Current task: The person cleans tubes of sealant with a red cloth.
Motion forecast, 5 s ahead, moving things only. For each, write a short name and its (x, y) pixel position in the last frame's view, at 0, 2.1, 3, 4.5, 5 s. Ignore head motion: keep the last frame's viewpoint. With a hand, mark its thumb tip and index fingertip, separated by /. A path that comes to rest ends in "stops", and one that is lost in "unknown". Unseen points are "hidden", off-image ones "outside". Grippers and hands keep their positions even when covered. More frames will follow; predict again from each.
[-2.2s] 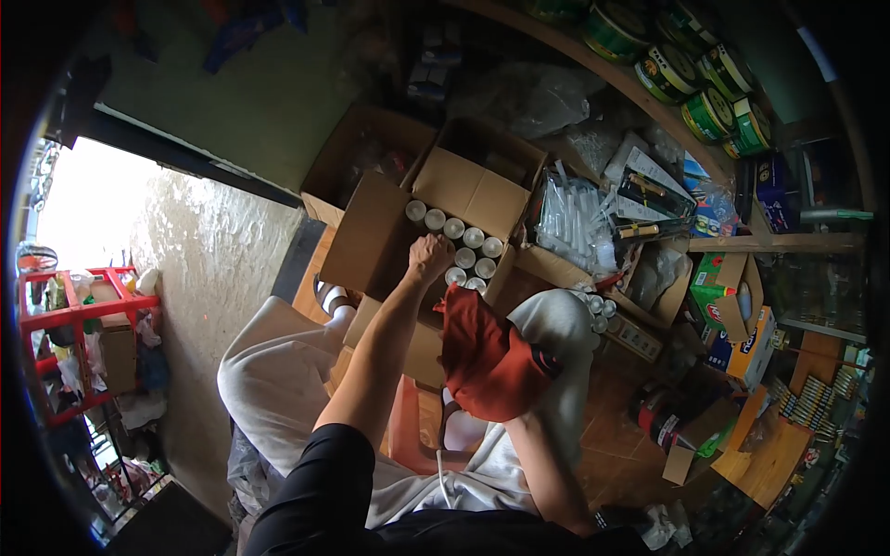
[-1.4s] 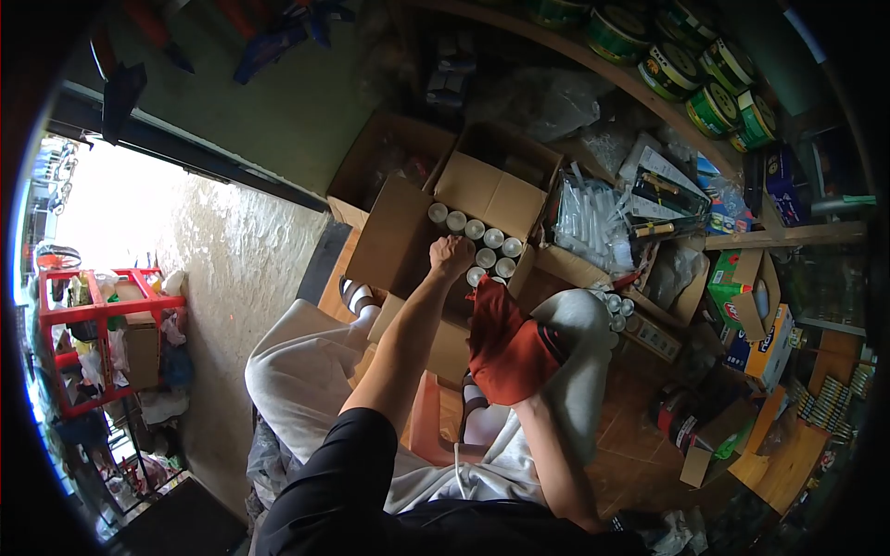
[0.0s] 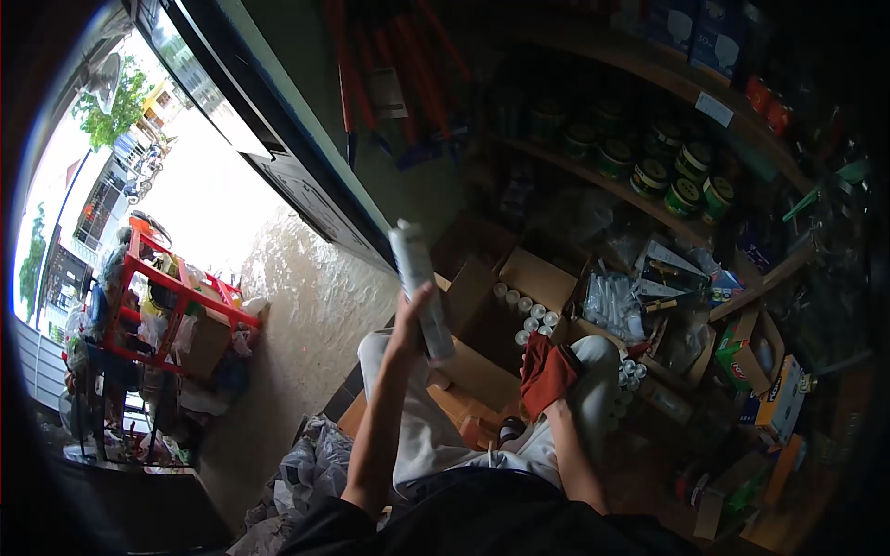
red cloth: (547, 373) (470, 321) (437, 418) (443, 419) (446, 438)
white Apollo sealant tube: (421, 292) (443, 413) (442, 367) (360, 392) (395, 404)
left hand: (419, 286)/(432, 285) (455, 470)/(460, 438) (471, 471)/(465, 446) (308, 310)/(320, 305) (356, 319)/(376, 317)
right hand: (556, 354)/(540, 344) (455, 334)/(439, 328) (420, 440)/(423, 384) (419, 435)/(412, 415) (429, 444)/(427, 395)

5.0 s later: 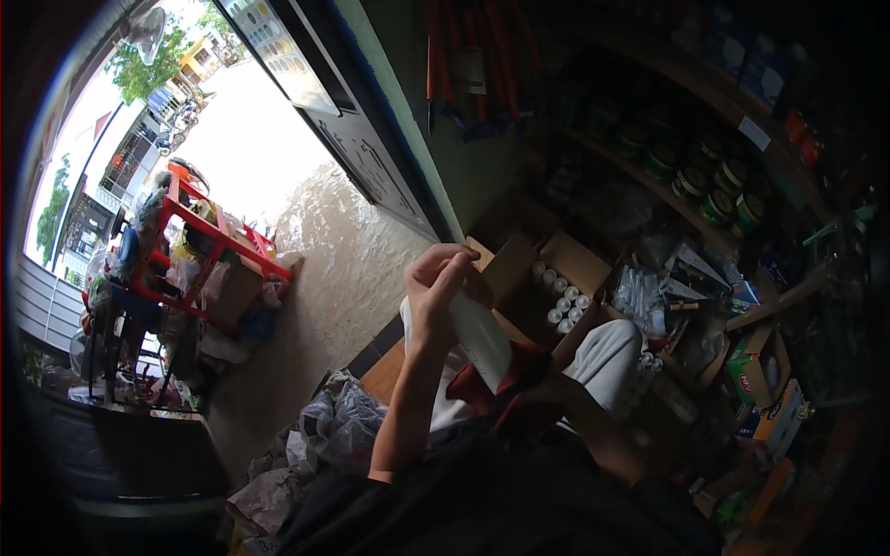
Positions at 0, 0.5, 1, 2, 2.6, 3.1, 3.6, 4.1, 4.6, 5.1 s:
red cloth: (501, 385) (499, 357) (486, 389) (555, 294) (556, 295) (548, 300) (535, 291) (574, 305) (549, 319) (555, 336)
white Apollo sealant tube: (480, 338) (459, 324) (466, 346) (547, 340) (548, 337) (514, 336) (523, 328) (569, 352) (574, 279) (568, 303)
left hand: (457, 258)/(472, 260) (419, 251)/(438, 262) (437, 275)/(461, 281) (522, 416)/(547, 396) (531, 406)/(549, 386) (525, 381)/(507, 355) (517, 396)/(508, 351) (551, 435)/(563, 404) (553, 395)/(546, 350) (521, 400)/(549, 414)
right hand: (485, 389)/(488, 344) (476, 367)/(478, 334) (483, 385)/(476, 357) (555, 263)/(532, 254) (566, 281)/(549, 268) (536, 272)/(538, 257) (538, 269)/(529, 259) (559, 315)/(541, 303) (574, 314)/(555, 299) (565, 324)/(550, 304)

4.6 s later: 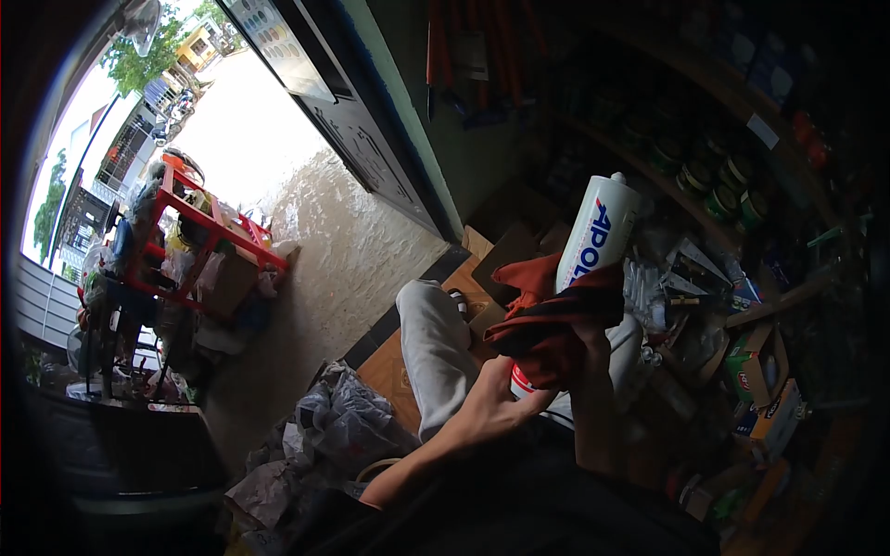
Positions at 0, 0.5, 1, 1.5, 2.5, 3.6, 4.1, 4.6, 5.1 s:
red cloth: (553, 317) (560, 335) (494, 375) (462, 431) (513, 355) (513, 382) (533, 400) (544, 378) (536, 393)
white Apollo sealant tube: (580, 275) (574, 301) (450, 346) (427, 394) (445, 332) (462, 340) (471, 351) (505, 374) (482, 354)
left hand: (557, 397)/(550, 349) (524, 402)/(552, 415) (425, 310)/(443, 305) (326, 328)/(369, 352) (407, 252)/(423, 267) (414, 261)/(430, 282) (396, 269)/(416, 287) (446, 304)/(466, 313) (438, 278)/(453, 304)
right hand: (580, 312)/(560, 295) (571, 323)/(555, 301) (472, 393)/(476, 363) (429, 388)/(427, 361) (484, 387)/(480, 362) (502, 399)/(493, 367) (508, 417)/(496, 383) (506, 405)/(501, 371) (515, 403)/(497, 388)

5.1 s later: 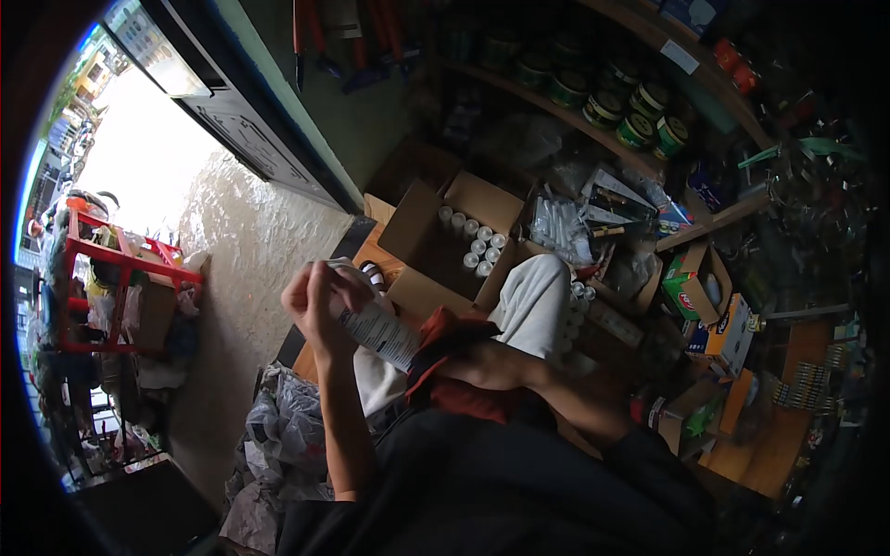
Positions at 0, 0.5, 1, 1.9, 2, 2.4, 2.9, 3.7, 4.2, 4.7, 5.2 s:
red cloth: (459, 364) (432, 382) (476, 361) (484, 410) (480, 397) (535, 320) (508, 242) (510, 201) (525, 200) (540, 199) (534, 197)
white Apollo sealant tube: (385, 336) (432, 376) (414, 356) (435, 390) (439, 392) (435, 294) (529, 260) hidden hidden hidden hidden
left hand: (317, 263)/(341, 286) (363, 330)/(385, 337) (295, 294)/(326, 306) (398, 337)/(406, 323) (391, 332)/(403, 318) (381, 243)/(395, 229) (527, 262)/(523, 245) (530, 279)/(533, 269) (551, 274)/(556, 268) (480, 255)/(481, 246) (481, 259)/(482, 249)
right hand: (439, 380)/(414, 367) (431, 381)/(410, 367) (446, 392)/(424, 372) (481, 416)/(475, 391) (482, 407)/(477, 385) (527, 303)/(515, 295) (505, 226)/(495, 251) (494, 204)/(494, 203) (516, 193)/(515, 193) (534, 187)/(526, 198) (528, 187)/(518, 202)

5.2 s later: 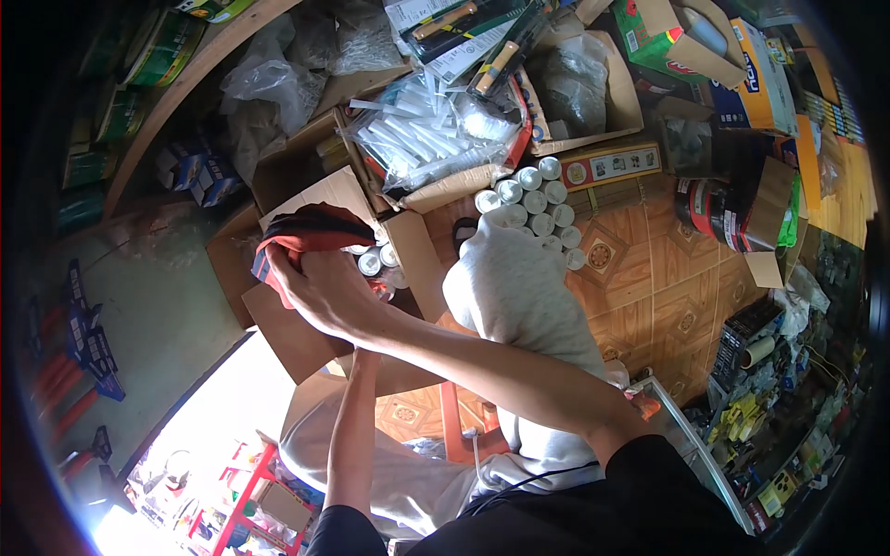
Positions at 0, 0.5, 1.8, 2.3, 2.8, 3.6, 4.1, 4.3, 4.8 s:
red cloth: (306, 239) (304, 241) (346, 323) (316, 302) (307, 289) (306, 281) (331, 266) (286, 327) (262, 324)
white Apollo sealant tube: hidden hidden (285, 317) (318, 269) (270, 256) (283, 288) (320, 291) (264, 263) (273, 274)
left hand: (380, 290)/(369, 278) (380, 280)/(367, 266) (240, 327)/(252, 281) (384, 359)/(377, 334) (362, 319)/(317, 288) (337, 345)/(328, 344) (365, 357)/(365, 346) (327, 320)/(315, 297) (344, 354)/(337, 335)
right hand: (271, 265)/(300, 278) (274, 269)/(283, 264) (300, 340)/(310, 299) (274, 247)/(296, 247) (270, 349)/(291, 312) (278, 257)/(263, 275) (292, 200)/(279, 216) (253, 284)/(260, 269) (232, 313)/(242, 280)

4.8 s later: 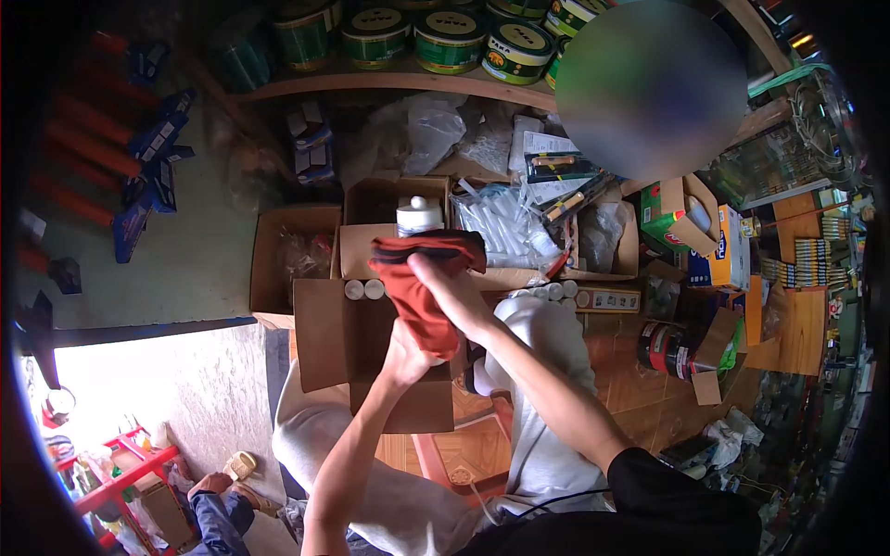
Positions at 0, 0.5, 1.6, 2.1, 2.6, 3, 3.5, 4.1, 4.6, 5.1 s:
red cloth: (421, 282) (477, 261) (425, 271) (414, 263) (407, 273) (416, 266) (390, 292) (411, 265) (413, 256) (422, 287)
white Apollo sealant tube: (421, 257) (468, 317) (433, 298) (408, 315) (418, 297) (402, 294) (392, 300) (399, 319) (395, 319) (419, 330)
left hand: (451, 344)/(448, 328) (477, 366)/(480, 345) (435, 370)/(453, 355) (390, 316)/(427, 317) (385, 313)/(436, 337) (398, 323)/(427, 330) (342, 326)/(412, 356) (396, 315)/(415, 335) (386, 315)/(405, 342) (403, 347)/(437, 371)
right hand: (420, 255)/(408, 243) (514, 214)/(459, 227) (468, 218)/(431, 213) (432, 221)/(414, 215) (432, 248)/(406, 237) (433, 219)/(415, 220) (413, 229)/(384, 235) (392, 248)/(395, 234) (402, 242)/(401, 240) (433, 238)/(413, 239)

